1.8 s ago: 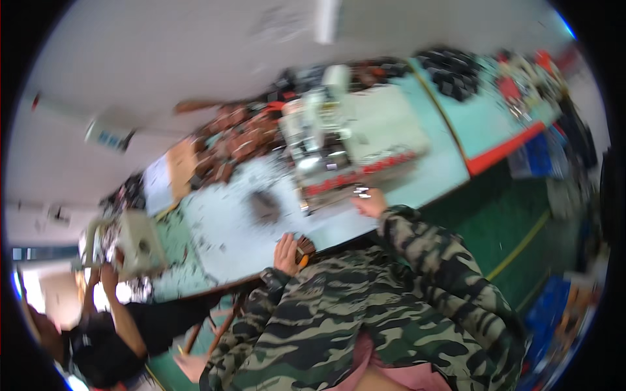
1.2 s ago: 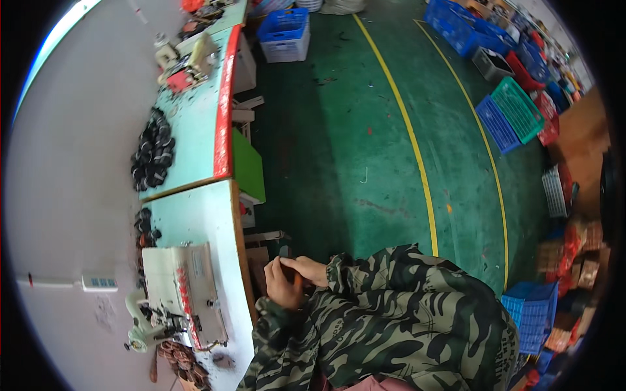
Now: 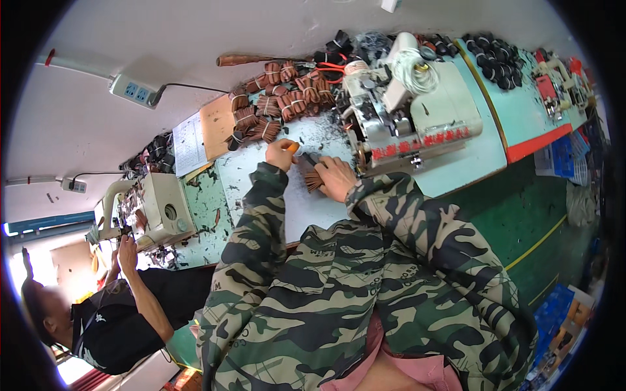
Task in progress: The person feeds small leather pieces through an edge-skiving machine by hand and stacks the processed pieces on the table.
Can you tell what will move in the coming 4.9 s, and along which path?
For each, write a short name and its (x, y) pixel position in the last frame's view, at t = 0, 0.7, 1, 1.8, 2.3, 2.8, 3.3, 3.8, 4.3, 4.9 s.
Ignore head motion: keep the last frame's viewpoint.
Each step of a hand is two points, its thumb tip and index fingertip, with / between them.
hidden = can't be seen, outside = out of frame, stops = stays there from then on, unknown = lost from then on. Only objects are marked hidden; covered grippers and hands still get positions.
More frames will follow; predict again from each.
stack of brown leather pieces: (312, 175) (307, 153) (305, 149) (324, 145) (418, 149) (497, 109) (498, 109) (386, 131) (453, 133) (502, 151)
left hand: (294, 147)/(295, 144) (305, 165)/(289, 147) (304, 160)/(291, 142) (322, 153)/(320, 153) (415, 153)/(411, 146) (493, 113)/(499, 100) (492, 102)/(486, 97) (393, 128)/(390, 133) (456, 139)/(455, 131) (497, 160)/(499, 150)
right hand: (323, 187)/(321, 169) (318, 162)/(319, 140) (315, 156)/(315, 140) (330, 163)/(332, 146) (439, 157)/(435, 147) (497, 118)/(493, 109) (507, 114)/(506, 105) (445, 154)/(443, 159) (455, 156)/(455, 161) (508, 155)/(505, 144)

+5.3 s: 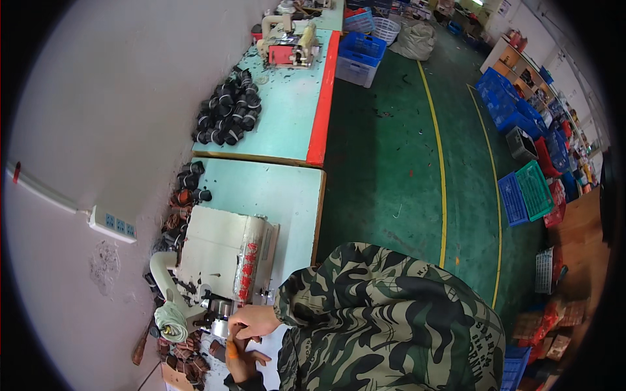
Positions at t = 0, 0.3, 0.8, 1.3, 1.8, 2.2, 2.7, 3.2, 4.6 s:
stack of brown leather pieces: (239, 337) (210, 337) (197, 344) (200, 340) (230, 356) (232, 364) (200, 342) (202, 338) (212, 324)
single dark leather piece: hidden hidden (196, 321) (191, 323) (185, 290) (186, 292) stops
left hand: (228, 339)/(243, 324) (201, 343)/(210, 332) (186, 339)/(196, 339) (189, 338)/(198, 336) (221, 349)/(231, 353) (223, 363)/(233, 359) (191, 340)/(198, 339) (190, 333)/(197, 329) (209, 324)/(213, 321)
right hand: (242, 339)/(238, 335) (211, 337)/(212, 331) (199, 325)/(198, 317) (197, 321)/(187, 324) (190, 292)/(184, 290) (148, 344)/(145, 334) (198, 330)/(197, 325) (201, 323)/(199, 319) (202, 319)/(209, 312)

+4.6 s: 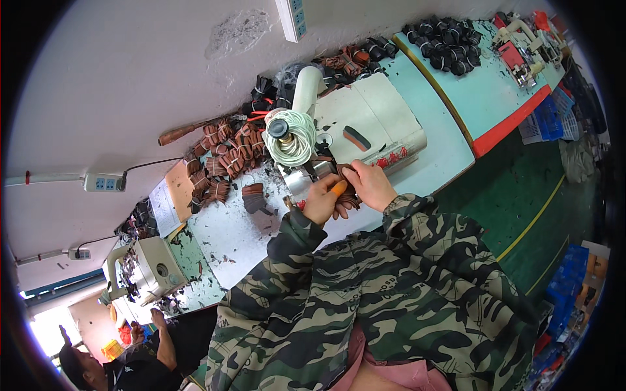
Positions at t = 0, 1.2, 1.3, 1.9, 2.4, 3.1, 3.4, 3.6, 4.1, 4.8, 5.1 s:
stack of brown leather pieces: (345, 187) (298, 189) (297, 189) (305, 191) (297, 191) (323, 195) (307, 201) (321, 205) (306, 208) (270, 185) (311, 202)
left hand: (343, 184)/(348, 184) (289, 179)/(294, 186) (288, 179)/(293, 186) (297, 178)/(305, 183) (293, 178)/(302, 183) (342, 205)/(337, 188) (317, 195)/(323, 188) (320, 198)/(334, 192) (315, 203)/(322, 200) (278, 180)/(282, 179) (315, 198)/(321, 199)
right hand: (344, 172)/(355, 173) (340, 167)/(337, 161) (340, 171)/(338, 165) (332, 172)/(330, 161) (330, 170)/(329, 160) (328, 190)/(322, 188) (340, 182)/(326, 178) (330, 192)/(312, 183) (330, 146)/(329, 143) (359, 144)/(362, 138) (334, 196)/(332, 199)

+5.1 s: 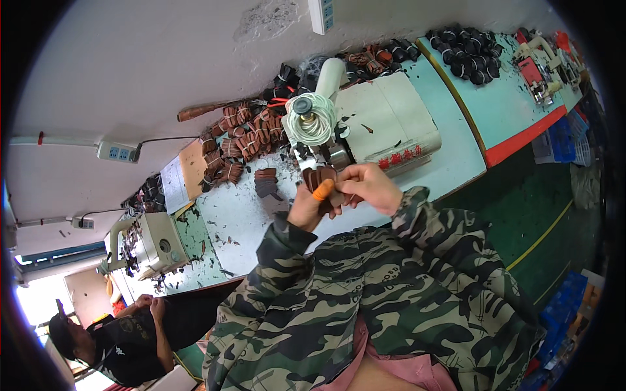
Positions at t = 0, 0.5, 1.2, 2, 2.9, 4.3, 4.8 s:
stack of brown leather pieces: (321, 183) (387, 152) (408, 126) (344, 187) (333, 181) (310, 177) (330, 173)
left hand: (326, 178)/(331, 181) (398, 150)/(385, 125) (406, 142)/(390, 102) (329, 179)/(335, 168) (322, 171)/(337, 169) (301, 165)/(312, 170) (312, 166)/(321, 170)
right hand: (344, 178)/(342, 182) (395, 166)/(388, 155) (414, 138)/(416, 124) (359, 181)/(357, 176) (341, 170)/(343, 166) (348, 159)/(347, 153) (345, 164)/(344, 157)

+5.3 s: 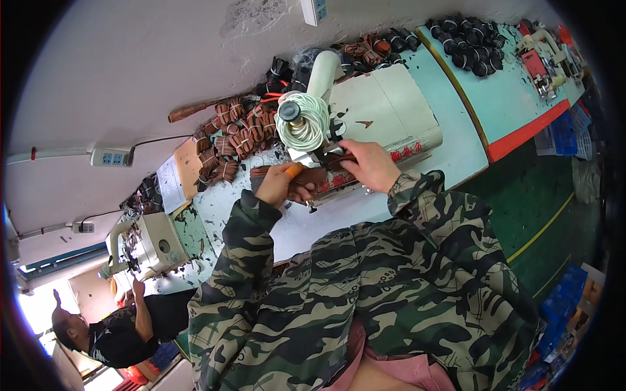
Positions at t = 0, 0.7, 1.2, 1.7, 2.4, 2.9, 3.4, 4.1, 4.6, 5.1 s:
stack of brown leather pieces: (315, 176) (344, 163) (344, 167) (348, 161) (372, 127) (352, 139) (362, 108) (378, 106) stops
stack of brown leather pieces: (259, 177) (259, 177) (259, 177) (259, 177) (259, 177) (259, 177) (240, 193) (246, 198) (383, 149) (400, 159)
left hand: (299, 168)/(310, 171) (293, 167)/(304, 170) (293, 174)/(302, 176) (299, 163)/(308, 165) (347, 185)/(348, 179) (356, 176)/(343, 153) (256, 201)/(245, 185) (263, 198)/(257, 188) (354, 182)/(349, 175) (366, 168)/(363, 165)
right hand: (344, 164)/(341, 155) (350, 164)/(348, 154) (348, 171)/(345, 162) (352, 165)/(349, 155) (379, 143)/(381, 126) (358, 155)/(361, 150) (360, 126)/(359, 120) (326, 196)/(326, 183) (373, 165)/(379, 155) (382, 179)/(379, 168)

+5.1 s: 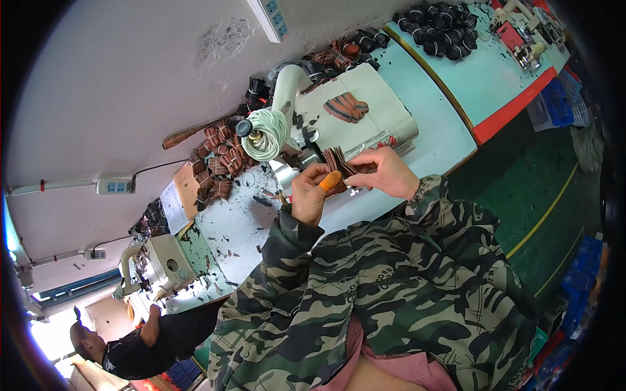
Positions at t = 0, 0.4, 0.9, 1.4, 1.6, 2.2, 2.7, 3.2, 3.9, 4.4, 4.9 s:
stack of brown leather pieces: (338, 164) (339, 169) (354, 153) (344, 156) (324, 168) (288, 203) (279, 200) (271, 197) (269, 190) (269, 192) (272, 195)
left hand: (335, 174)/(333, 171) (337, 172)/(337, 171) (342, 163)/(346, 152) (337, 149)/(327, 132) (334, 161)/(340, 160) (313, 203)/(312, 190) (285, 187)/(305, 182) (277, 183)/(290, 189) (277, 175)/(290, 184) (277, 177)/(292, 180) (278, 181)/(290, 184)
right hand: (350, 183)/(349, 172) (355, 173)/(348, 169) (365, 148)/(361, 140) (348, 162)/(349, 148) (342, 178)/(344, 163) (312, 192)/(310, 177) (309, 188)/(310, 186) (310, 183)/(315, 183) (317, 164)/(317, 158) (319, 172)/(316, 166) (316, 170)/(314, 161)

